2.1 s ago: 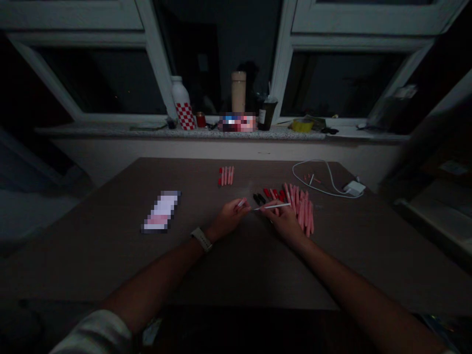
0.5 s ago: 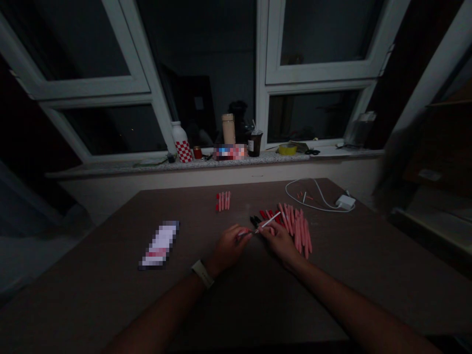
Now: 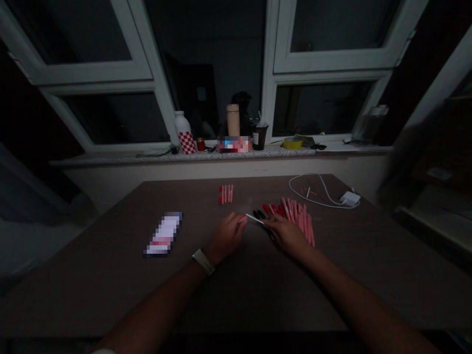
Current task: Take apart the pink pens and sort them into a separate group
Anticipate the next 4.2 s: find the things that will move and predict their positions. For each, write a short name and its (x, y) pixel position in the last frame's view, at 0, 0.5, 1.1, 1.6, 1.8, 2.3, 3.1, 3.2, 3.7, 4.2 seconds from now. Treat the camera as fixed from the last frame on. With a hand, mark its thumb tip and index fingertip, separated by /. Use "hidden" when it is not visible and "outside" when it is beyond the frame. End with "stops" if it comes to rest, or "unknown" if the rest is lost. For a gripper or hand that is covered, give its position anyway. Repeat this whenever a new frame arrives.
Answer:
pink pen barrel: (241, 222) (244, 225) (248, 231) (248, 231) hidden hidden hidden hidden hidden (251, 232)
white pen refill: (257, 220) (257, 224) (258, 231) (255, 230) (254, 231) (254, 232) (257, 231) (257, 231) (256, 231) hidden
pink pen tip: hidden hidden hidden hidden hidden hidden (271, 227) (269, 225) (263, 227) (262, 228)
left hand: (246, 221)/(248, 222) (248, 226)/(247, 224) (253, 233)/(253, 229) (252, 234)/(252, 233) (254, 235)/(257, 231) (254, 234)/(256, 236) (255, 235)/(256, 238) (255, 236)/(257, 239) (255, 235)/(260, 235) (256, 236)/(260, 231)
right hand: (270, 228)/(259, 222) (274, 230)/(261, 222) (265, 233)/(257, 230) (264, 230)/(259, 230) (260, 231)/(258, 229) (260, 228)/(259, 223) (271, 213)/(272, 219) (270, 213)/(271, 218) (265, 218)/(265, 220) (258, 229)/(257, 229)

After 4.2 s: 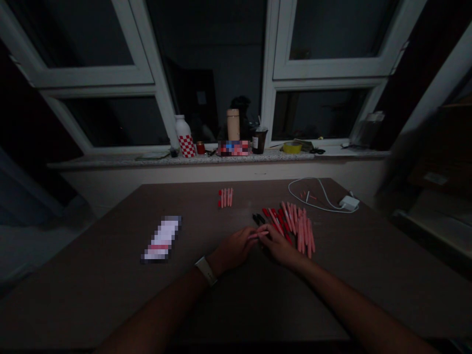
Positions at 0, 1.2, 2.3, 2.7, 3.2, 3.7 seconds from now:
left hand: (256, 241)/(260, 236) (256, 243)/(253, 242) (255, 240)/(256, 240) (255, 241)/(256, 239) (255, 240)/(255, 238) (256, 242)/(256, 243)
right hand: (259, 234)/(257, 234) (258, 238)/(260, 246) (258, 235)/(261, 245) (259, 235)/(260, 241) (259, 238)/(259, 243) (258, 235)/(260, 246)

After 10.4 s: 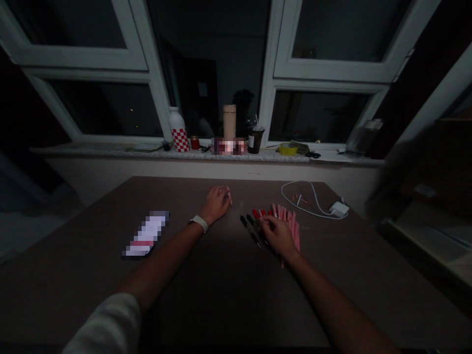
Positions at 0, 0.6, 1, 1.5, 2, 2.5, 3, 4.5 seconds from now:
clear and black pen barrel: (255, 239) (249, 239) (244, 239) (238, 240) (237, 238) (241, 240) (241, 235) (235, 237)
black pen grip section: (243, 221) (243, 221) (238, 222) (231, 223) (233, 228) (229, 229) (224, 230) (230, 223)
left hand: (230, 201)/(230, 193) (254, 243)/(257, 243) (244, 248)/(247, 247) (232, 243)/(235, 236) (232, 245)/(235, 238) (230, 244)/(240, 237) (231, 239)/(236, 234) (231, 233)/(231, 231)
right hand: (261, 221)/(257, 222) (263, 221)/(259, 223) (254, 231)/(250, 228) (238, 248)/(233, 235) (236, 247)/(235, 235) (237, 246)/(238, 237) (243, 237)/(242, 239) (238, 247)/(235, 237)

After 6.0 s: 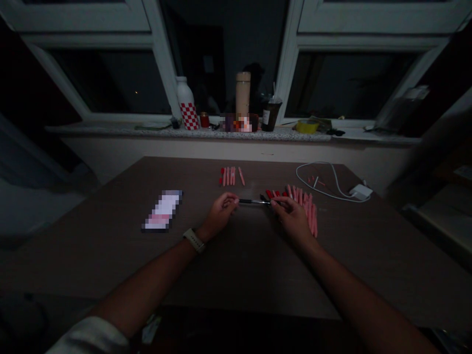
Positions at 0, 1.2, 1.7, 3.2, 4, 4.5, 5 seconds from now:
black pen grip section: (245, 201) (244, 202) (240, 202) (232, 211) (230, 213) stops
black ink refill: hidden hidden hidden (252, 198) (254, 200) (250, 199) (236, 190)
left hand: (239, 200)/(238, 201) (240, 200)/(240, 204) (236, 196)/(236, 210) (234, 200)/(227, 211) (239, 199)/(238, 195) (236, 196)/(235, 197) (223, 188)/(222, 188)

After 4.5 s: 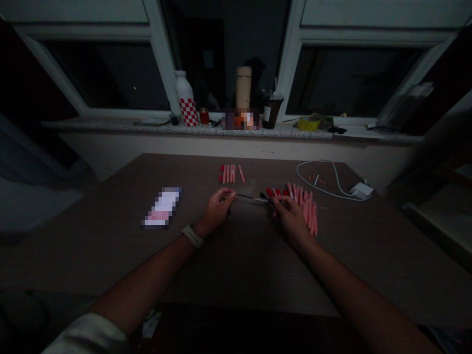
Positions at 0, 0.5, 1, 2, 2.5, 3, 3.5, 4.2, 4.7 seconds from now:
clear and black pen barrel: (268, 201) (268, 200) (266, 214) (259, 215) (254, 215) stops
black pen grip section: (229, 212) (229, 212) (229, 212) (229, 212) (229, 212) (229, 211) (229, 210) (231, 209) (242, 209)
black ink refill: (249, 197) (236, 188) (237, 196) (247, 209) (257, 205) (259, 213) (269, 210) stops
left hand: (236, 194)/(235, 195) (222, 185)/(221, 185) (227, 188)/(226, 184) (243, 202)/(242, 200) (241, 199)/(239, 196) (252, 214)/(251, 212) (228, 203)/(236, 204) (232, 213)/(236, 211) (244, 213)/(247, 207)
right hand: (274, 199)/(274, 200) (274, 199)/(274, 200) (264, 216)/(263, 215) (254, 219)/(251, 213) (261, 214)/(260, 210) (256, 215)/(254, 217) (259, 212)/(260, 212) (261, 212)/(261, 211) (261, 211)/(261, 208)

